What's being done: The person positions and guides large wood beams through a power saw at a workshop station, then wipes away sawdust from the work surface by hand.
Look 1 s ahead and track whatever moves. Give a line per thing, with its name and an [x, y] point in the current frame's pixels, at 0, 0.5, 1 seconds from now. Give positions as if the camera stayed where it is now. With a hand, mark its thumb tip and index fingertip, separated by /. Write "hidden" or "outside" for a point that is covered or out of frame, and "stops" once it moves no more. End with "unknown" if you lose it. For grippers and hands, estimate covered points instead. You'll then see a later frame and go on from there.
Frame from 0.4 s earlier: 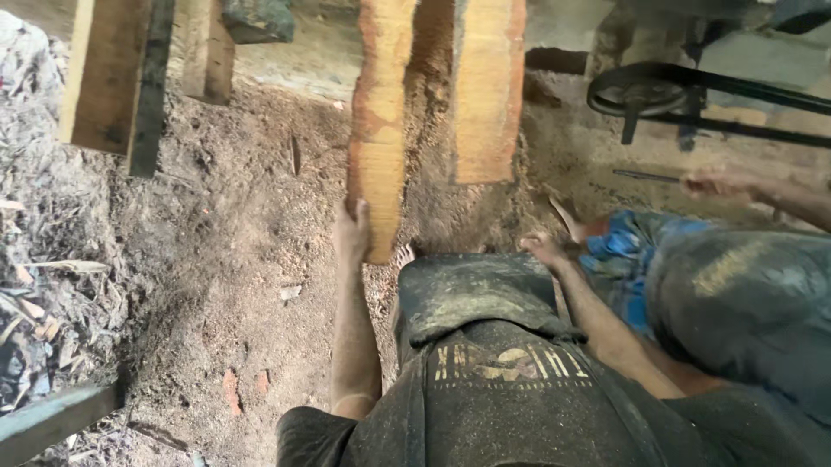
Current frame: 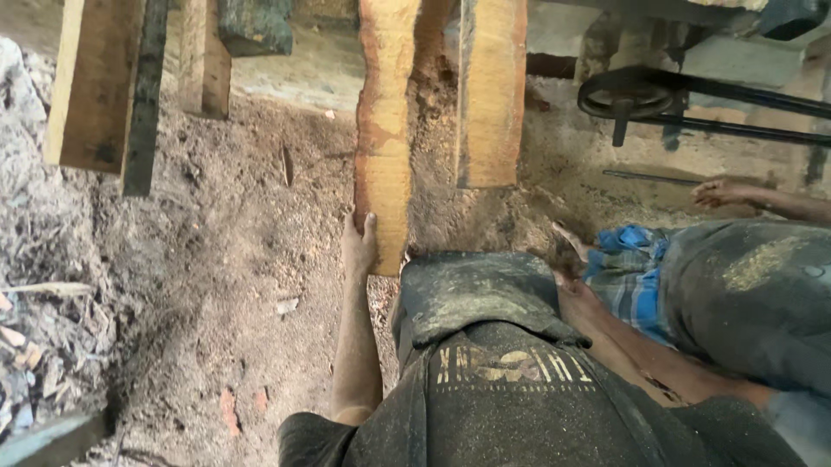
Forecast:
right hand: [555, 269]/[541, 276] [580, 244]/[563, 244] [582, 245]/[564, 250]

